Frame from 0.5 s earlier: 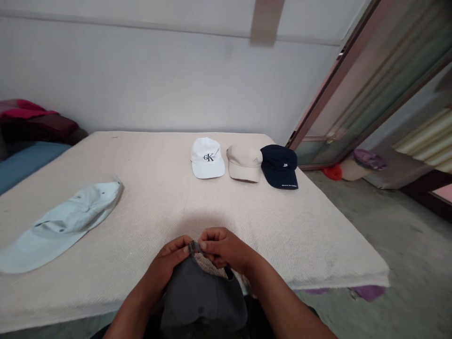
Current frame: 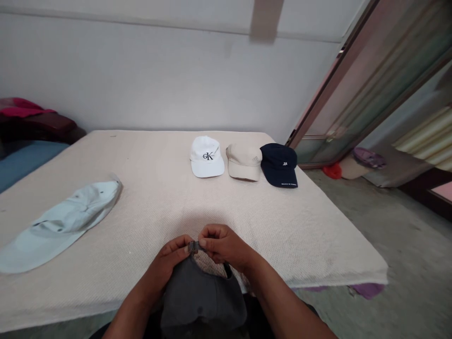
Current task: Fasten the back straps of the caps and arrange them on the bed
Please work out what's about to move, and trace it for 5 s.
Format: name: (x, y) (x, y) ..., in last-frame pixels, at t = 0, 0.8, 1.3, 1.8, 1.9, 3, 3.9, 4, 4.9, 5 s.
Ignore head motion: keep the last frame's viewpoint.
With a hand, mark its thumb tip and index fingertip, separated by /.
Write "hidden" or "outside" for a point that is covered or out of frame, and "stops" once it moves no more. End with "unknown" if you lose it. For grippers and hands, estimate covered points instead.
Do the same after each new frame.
gray cap with Always lettering: (203, 298) (205, 298) (205, 299) (206, 297) (206, 297) (204, 300) (207, 318) (201, 316) (211, 298) (211, 298)
left hand: (194, 247)/(195, 249) (196, 249)/(197, 245) (197, 250)/(196, 251) (198, 246)/(201, 240) (198, 246)/(201, 240) (201, 250)/(201, 248) (198, 274)/(197, 278) (194, 274)/(192, 279) (204, 247)/(201, 249) (205, 247)/(202, 250)
right hand: (199, 242)/(203, 245) (201, 241)/(204, 244) (199, 244)/(202, 247) (197, 241)/(195, 236) (199, 241)/(194, 231) (213, 223)/(214, 230) (218, 246)/(217, 240) (220, 246)/(217, 239) (210, 244)/(209, 241) (211, 244)/(209, 243)

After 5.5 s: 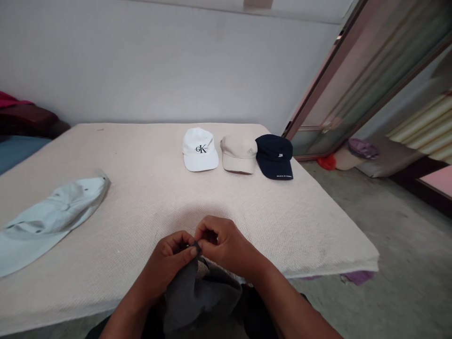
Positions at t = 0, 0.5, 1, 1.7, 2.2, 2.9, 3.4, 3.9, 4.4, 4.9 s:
left hand: (198, 247)/(197, 248) (197, 250)/(196, 248) (197, 248)/(192, 247) (203, 260)/(201, 258) (201, 254)/(200, 256) (201, 255)/(198, 255) (200, 250)/(194, 253) (198, 253)/(197, 254) (197, 255)/(202, 250) (195, 256)/(197, 254)
right hand: (203, 244)/(199, 244) (201, 246)/(196, 246) (201, 251)/(200, 248) (209, 257)/(203, 255) (208, 253)/(202, 252) (206, 251)/(199, 252) (205, 249)/(199, 249) (202, 255)/(195, 251) (204, 260)/(193, 252) (200, 261)/(195, 253)

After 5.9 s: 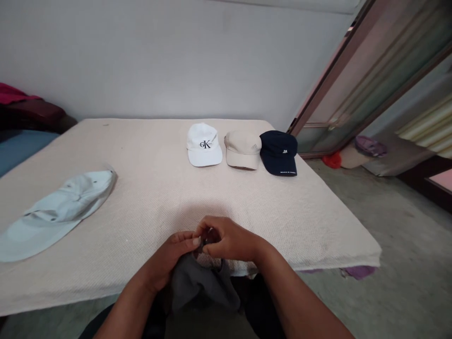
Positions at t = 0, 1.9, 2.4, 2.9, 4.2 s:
gray cap with Always lettering: (203, 288) (191, 236) (258, 214) (292, 223) (289, 220)
left hand: (200, 239)/(203, 245) (169, 198)/(180, 185) (217, 201)/(223, 187) (258, 211)/(279, 220) (238, 205)/(245, 191)
right hand: (209, 250)/(200, 240) (246, 230)/(235, 220) (319, 215)/(310, 204) (334, 217)/(327, 205) (334, 202)/(322, 186)

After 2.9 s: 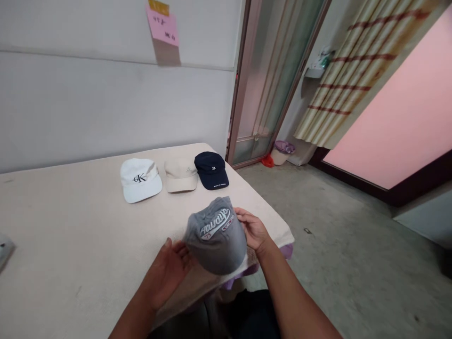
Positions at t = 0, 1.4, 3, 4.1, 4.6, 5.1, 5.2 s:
gray cap with Always lettering: (215, 235) (203, 235) (232, 223) stops
pale blue cap: (4, 251) (4, 251) (4, 251) (4, 251) (4, 251) outside outside
left hand: (174, 237)/(190, 240) (156, 237)/(163, 221) outside outside outside unknown
right hand: (238, 219)/(233, 211) (224, 211)/(220, 198) (111, 282)/(108, 282) outside outside outside (49, 331)/(49, 338)

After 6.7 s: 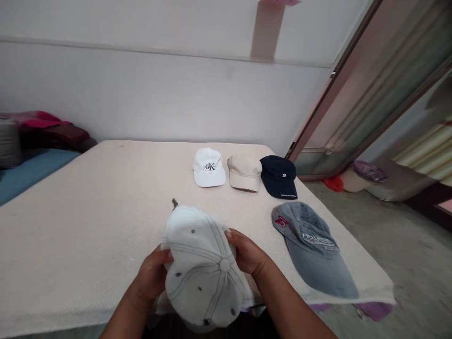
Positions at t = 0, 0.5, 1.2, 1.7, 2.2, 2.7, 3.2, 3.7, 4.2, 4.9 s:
pale blue cap: (205, 266) (203, 262) (209, 260) (209, 261) (208, 268) (209, 282) (209, 278) (211, 276) (213, 279) (219, 294)
left hand: (175, 255)/(176, 247) (171, 249)/(176, 235) (171, 236)/(175, 225) (179, 232)/(183, 222) (186, 248)/(188, 238) (193, 240)/(198, 234) (196, 232)/(200, 231) (201, 226)/(203, 225) (200, 231)/(206, 229) (222, 239)/(227, 241)
right hand: (225, 235)/(212, 236) (234, 220)/(228, 213) (243, 221)/(233, 212) (241, 226)/(226, 213) (234, 223)/(224, 217) (240, 238)/(234, 224) (239, 219)/(234, 218) (244, 220)/(243, 214) (239, 217)/(237, 217) (224, 231)/(221, 231)

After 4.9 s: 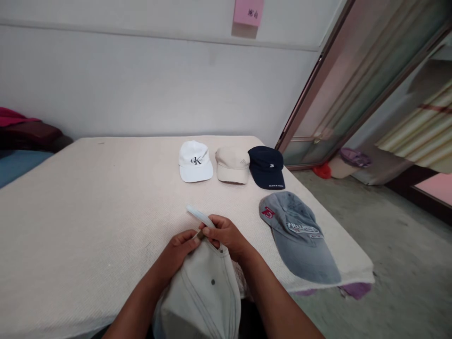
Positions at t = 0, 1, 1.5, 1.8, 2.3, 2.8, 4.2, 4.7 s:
pale blue cap: (201, 293) (202, 295) (201, 297) (200, 296) (200, 298) (200, 301) (200, 307) (200, 310)
left hand: (202, 237)/(209, 239) (195, 238)/(199, 240) (197, 241)/(199, 242) (197, 240)/(200, 235) (201, 242)/(204, 241) (202, 244)/(205, 245) (203, 255)/(203, 257) (205, 256)/(203, 263)
right hand: (204, 229)/(202, 229) (219, 235)/(217, 235) (216, 238)/(214, 238) (217, 241)/(211, 241) (212, 244)/(208, 247) (207, 244)/(210, 251) (209, 254)/(211, 259) (209, 259)/(211, 263)

